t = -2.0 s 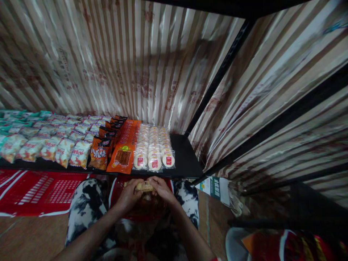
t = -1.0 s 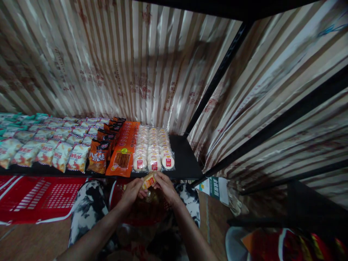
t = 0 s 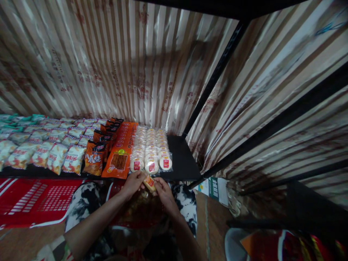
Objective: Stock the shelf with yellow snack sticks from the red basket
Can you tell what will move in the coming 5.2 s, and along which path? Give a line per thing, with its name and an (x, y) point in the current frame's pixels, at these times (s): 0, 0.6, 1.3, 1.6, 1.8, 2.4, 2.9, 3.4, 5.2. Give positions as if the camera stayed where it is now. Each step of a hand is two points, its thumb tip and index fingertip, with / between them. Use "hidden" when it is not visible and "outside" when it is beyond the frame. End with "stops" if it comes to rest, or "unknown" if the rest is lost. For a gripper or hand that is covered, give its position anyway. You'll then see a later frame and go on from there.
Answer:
yellow snack stick packet: (150, 184) (164, 174) (177, 154) (177, 146) (175, 141) (170, 134) stops
left hand: (148, 173)/(146, 180) (165, 162)/(162, 166) (177, 148)/(176, 148) (175, 142)/(176, 141) (174, 141)/(176, 138) (170, 139)/(172, 136) (169, 138)/(171, 135) (171, 138)/(173, 136) (129, 206)/(136, 199)
right hand: (152, 180)/(151, 182) (162, 175)/(163, 167) (176, 155)/(178, 151) (177, 147)/(179, 145) (176, 142)/(177, 141) (172, 137)/(171, 136) stops

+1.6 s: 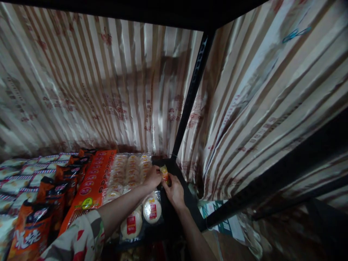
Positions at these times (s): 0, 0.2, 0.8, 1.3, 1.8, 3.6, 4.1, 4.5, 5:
yellow snack stick packet: (165, 175) (162, 168) (156, 158) (154, 156) (154, 155) (153, 158) stops
left hand: (160, 173)/(161, 170) (159, 170)/(162, 166) (154, 168)/(157, 162) (154, 165)/(156, 160) (156, 167)/(158, 162) outside outside unknown
right hand: (163, 179)/(166, 174) (162, 171)/(164, 168) (157, 162)/(157, 160) (157, 161)/(156, 156) (159, 164)/(157, 158) unknown

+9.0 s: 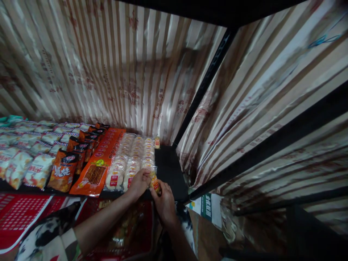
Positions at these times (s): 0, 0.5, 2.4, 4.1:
yellow snack stick packet: (155, 183) (165, 165) (164, 142) (163, 142)
left hand: (150, 177)/(151, 174) (162, 169)/(163, 162) (171, 153)/(174, 147) (166, 153)/(168, 149)
right hand: (153, 187)/(156, 180) (164, 171)/(167, 165) (166, 151)/(164, 146) (164, 151)/(162, 146)

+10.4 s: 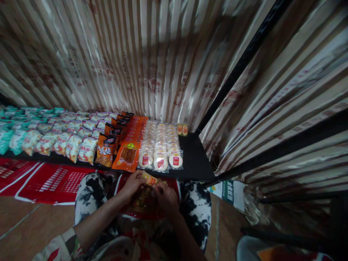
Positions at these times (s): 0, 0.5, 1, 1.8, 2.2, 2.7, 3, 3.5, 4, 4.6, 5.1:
yellow snack stick packet: (150, 179) (158, 176) (169, 172) (191, 159) (196, 156) (197, 153) (198, 146) (195, 140) (196, 136) (193, 131) (192, 129)
left hand: (147, 180)/(145, 177) (157, 170)/(155, 171) (172, 166)/(167, 164) (189, 155)/(189, 154) (195, 152)/(196, 150) (196, 148)/(197, 147) (198, 145)/(198, 143) (195, 142)/(192, 138) (194, 140)/(194, 138) (191, 140)/(191, 139) (193, 138)/(193, 138)
right hand: (155, 185)/(154, 191) (157, 183)/(160, 173) (169, 179)/(170, 170) (191, 166)/(193, 159) (195, 162)/(197, 155) (194, 156)/(195, 152) (196, 152)/(197, 147) (195, 146)/(198, 141) (195, 139)/(197, 137) (192, 134)/(194, 132) (193, 133)/(193, 132)

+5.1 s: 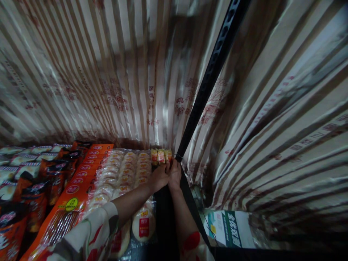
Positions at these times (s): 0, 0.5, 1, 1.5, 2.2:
right hand: (169, 162)/(171, 158) (170, 164)/(170, 159) (171, 165)/(171, 160) (171, 166)/(170, 160) (172, 169)/(171, 162)

